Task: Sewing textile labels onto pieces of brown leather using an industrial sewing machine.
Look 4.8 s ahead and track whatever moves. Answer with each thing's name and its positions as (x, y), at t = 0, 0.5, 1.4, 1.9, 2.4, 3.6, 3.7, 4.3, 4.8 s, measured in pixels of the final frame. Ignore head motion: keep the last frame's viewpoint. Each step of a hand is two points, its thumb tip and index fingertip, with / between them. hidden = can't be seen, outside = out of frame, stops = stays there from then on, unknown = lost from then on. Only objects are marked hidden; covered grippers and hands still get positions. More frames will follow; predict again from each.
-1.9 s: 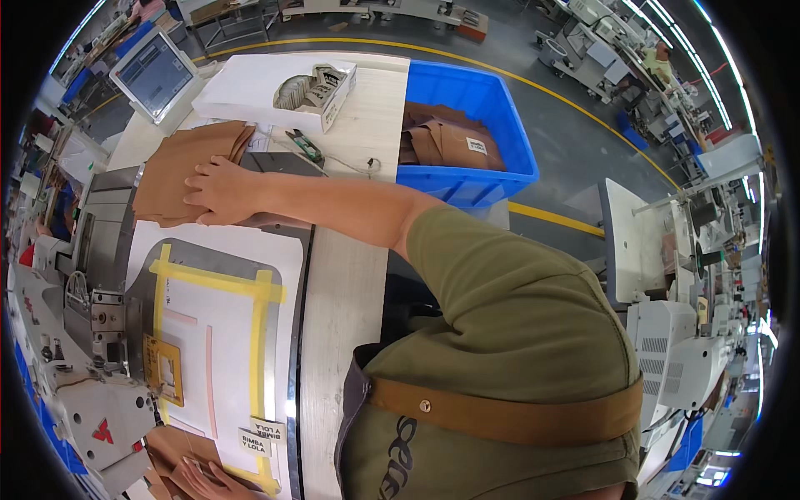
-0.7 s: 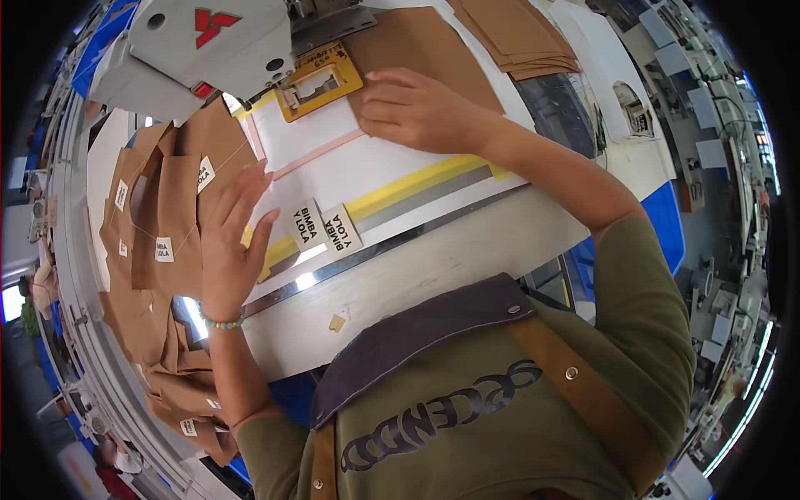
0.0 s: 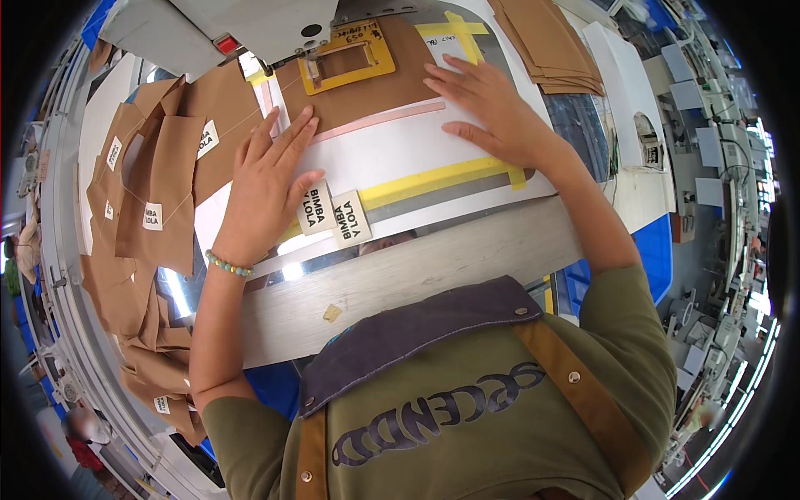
left hand: (312, 172)/(312, 120) (286, 169)/(281, 125) (301, 176)/(296, 123) (306, 176)/(297, 124) (295, 164)/(286, 120) (259, 139)/(263, 108) (288, 161)/(290, 121) (278, 173)/(280, 122) (294, 175)/(295, 130)

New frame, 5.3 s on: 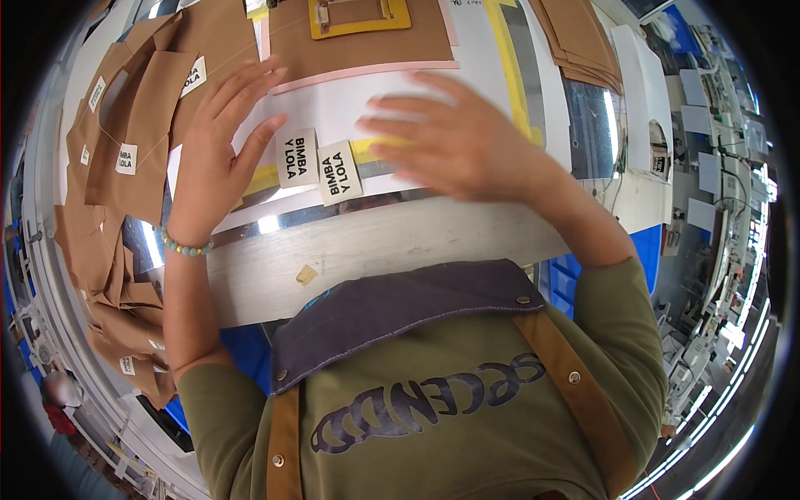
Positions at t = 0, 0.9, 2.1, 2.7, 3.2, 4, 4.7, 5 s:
brown leather piece: (362, 45) (362, 45) (362, 45) (362, 45) (362, 45) (344, 22) (373, 25) (345, 37)
white BIMBA Y LOLA label: (338, 172) (335, 103) (349, 9) (351, 11) (354, 12) outside outside (323, 12)
left hand: (276, 119)/(283, 73) (322, 88)/(352, 81) (339, 76)/(341, 25) (319, 66)/(326, 30) (522, 426)/(680, 354) outside (280, 55)/(295, 21) (295, 47)/(314, 22)
right hand: (399, 168)/(381, 146) (368, 111)/(368, 108) (368, 34)/(358, 19) (365, 50)/(355, 24) (370, 48)/(356, 20) (362, 31)/outside outside outside

